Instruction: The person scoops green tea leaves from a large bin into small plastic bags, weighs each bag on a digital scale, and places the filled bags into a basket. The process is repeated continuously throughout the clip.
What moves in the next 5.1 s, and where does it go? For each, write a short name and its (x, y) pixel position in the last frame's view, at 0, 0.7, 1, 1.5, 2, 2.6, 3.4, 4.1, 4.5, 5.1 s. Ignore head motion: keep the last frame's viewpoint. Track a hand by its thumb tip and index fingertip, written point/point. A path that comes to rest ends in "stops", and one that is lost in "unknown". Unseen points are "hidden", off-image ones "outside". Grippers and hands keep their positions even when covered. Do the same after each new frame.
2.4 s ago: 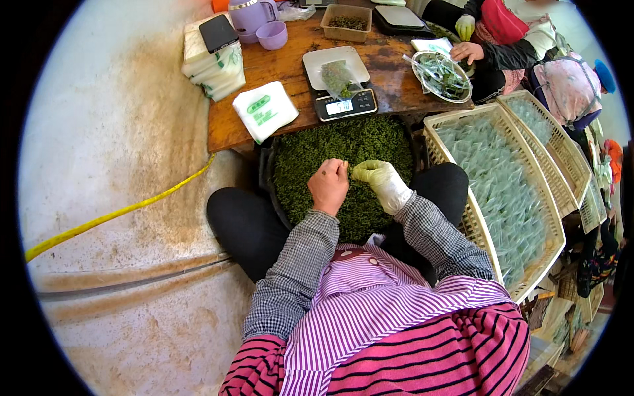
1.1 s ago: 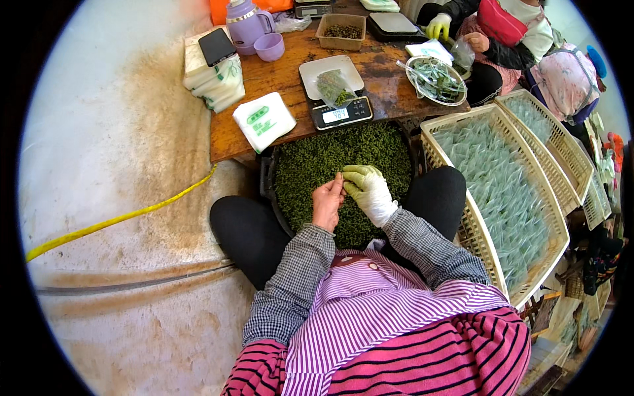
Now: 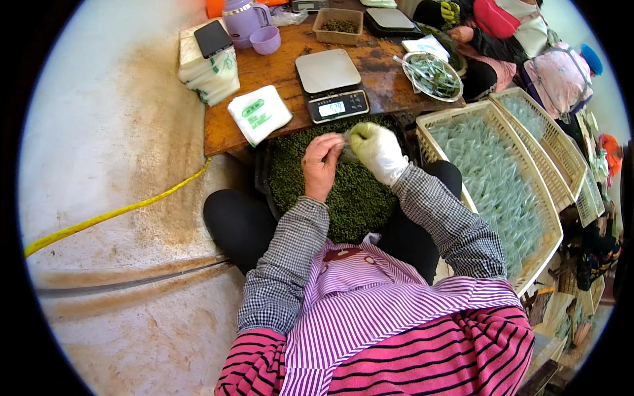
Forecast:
small clear plastic bag of tea leaves: (348, 148) (366, 173) (392, 168) (455, 162) (503, 189) hidden hidden hidden hidden hidden
small clear plastic bag: hidden hidden hidden hidden hidden hidden (260, 108) (333, 177) (327, 205) (303, 171)
left hand: (340, 144)/(340, 137) (367, 162)/(373, 170) (404, 153)/(407, 162) (466, 141)/(468, 146) (513, 176)/(515, 175) (469, 253)/(479, 250) (279, 113)/(268, 117) (326, 183)/(326, 183) (310, 194)/(303, 192) (291, 172)/(287, 170)
right hand: (354, 138)/(351, 136) (361, 194)/(361, 185) (393, 180)/(392, 178) (460, 180)/(464, 157) (515, 191)/(520, 177) (531, 234)/(528, 234) (514, 185)/(519, 174) (346, 173)/(347, 173) (321, 162)/(327, 155) (330, 200)/(333, 178)

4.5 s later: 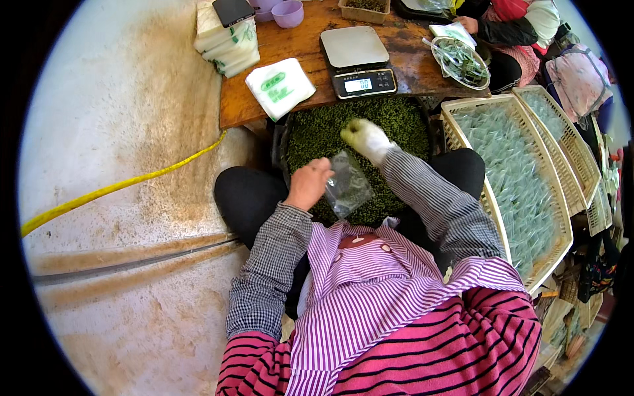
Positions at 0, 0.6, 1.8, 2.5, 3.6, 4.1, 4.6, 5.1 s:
small clear plastic bag: (347, 185) (324, 148) (349, 152) (344, 162) (347, 151) (352, 156) (351, 160) (359, 55)
left hand: (330, 172)/(322, 170) (311, 148)/(307, 146) (338, 167)/(342, 165) (347, 178)/(355, 174) (338, 165)/(343, 156) (345, 170)/(349, 164) (348, 171)/(352, 165) (348, 198)/(343, 193)
right hand: (343, 140)/(348, 133) (349, 180)/(353, 157) (359, 150)/(356, 135) (354, 164)/(361, 158) (370, 158)/(361, 136) (377, 167)/(364, 152) (359, 154)/(356, 140) (375, 57)/(365, 43)

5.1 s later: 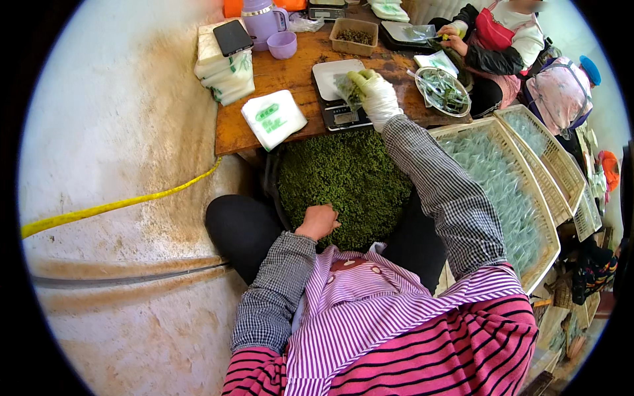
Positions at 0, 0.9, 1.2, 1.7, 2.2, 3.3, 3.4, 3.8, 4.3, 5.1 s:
left hand: (337, 225)/(331, 220) (338, 124)/(338, 121) (345, 109)/(349, 110) (347, 108)/(352, 109) (347, 108)/(352, 109) (350, 143)/(356, 141) (350, 151)/(356, 149) (349, 143)/(356, 142) (356, 101)/(365, 110) (367, 140)/(367, 148)
right hand: (363, 91)/(354, 76) (377, 133)/(373, 129) (368, 134)/(363, 135) (369, 160)/(372, 148) (382, 139)/(380, 139) (377, 144)/(378, 134) (375, 144)/(377, 134) (360, 118)/(368, 111) (375, 125)/(375, 119) (369, 144)/(368, 146)

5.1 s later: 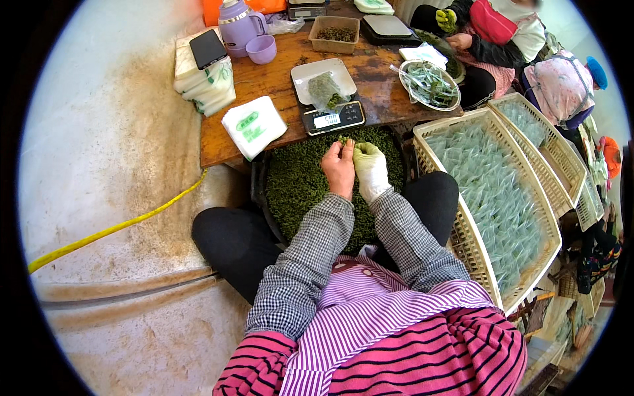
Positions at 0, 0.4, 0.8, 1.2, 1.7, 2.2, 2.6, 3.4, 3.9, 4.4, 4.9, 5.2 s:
left hand: (350, 142)/(351, 151) (354, 130)/(358, 139) (336, 98)/(341, 96) (340, 125)/(331, 114) (337, 174)/(340, 169) (330, 179)/(331, 173) (329, 182)/(330, 171) (339, 190)/(333, 166) (332, 183)/(334, 174) (299, 172)/(312, 160) (313, 180)/(327, 168) (313, 181)/(328, 169)
right hand: (353, 146)/(353, 147) (376, 153)/(374, 154) (375, 162)/(373, 164) (373, 162)/(371, 165) (350, 172)/(350, 157) (340, 114)/(343, 109) (338, 106)/(336, 96) (345, 192)/(343, 191) (356, 146)/(354, 148) (334, 101)/(328, 91) (341, 187)/(344, 176) (344, 184)/(346, 180)

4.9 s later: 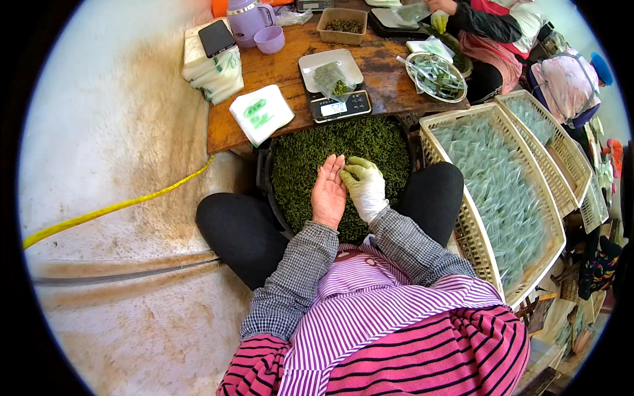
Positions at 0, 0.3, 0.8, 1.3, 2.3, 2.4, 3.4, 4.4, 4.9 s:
small clear plastic bag: (333, 80) (333, 80) (333, 80) (333, 80) (376, 160) (376, 159) (489, 176) (532, 239) hidden
left hand: (319, 167)/(333, 156) (319, 168)/(334, 157) (334, 179)/(332, 170) (326, 193)/(323, 179) (362, 157)/(366, 153) (362, 157)/(366, 154) (504, 155)/(505, 162) (474, 272)/(484, 270) (475, 273)/(488, 272)
right hand: (346, 174)/(350, 164) (349, 172)/(352, 168) (338, 92)/(338, 82) (374, 160)/(376, 136) (397, 164)/(388, 149) (402, 164)/(390, 148) (492, 198)/(522, 178) (539, 231)/(540, 233) (530, 222)/(531, 225)

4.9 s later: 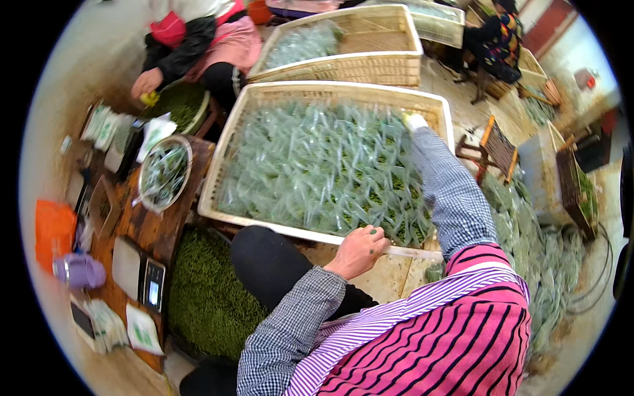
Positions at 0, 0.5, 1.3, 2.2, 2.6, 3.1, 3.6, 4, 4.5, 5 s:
small clear plastic bag: hidden (141, 335) (208, 330) (193, 339) (199, 318) (211, 316) (223, 321) (221, 326) (203, 328) (203, 321)
left hand: (379, 255)/(390, 241) (149, 323)/(152, 325) (204, 343)/(205, 343) (191, 347)/(187, 349) (203, 327)/(202, 322) (219, 327)/(219, 326) (226, 329)/(226, 328) (223, 330)/(221, 327) (201, 334)/(199, 332) (207, 329)/(205, 328)
right hand: (397, 116)/(402, 115) (390, 91)/(396, 82) (208, 311)/(211, 305) (241, 325)/(220, 307) (195, 299)/(195, 301) (219, 311)/(198, 299) (228, 313)/(220, 304) (219, 314)/(219, 304) (242, 329)/(222, 312) (215, 312)/(210, 305)

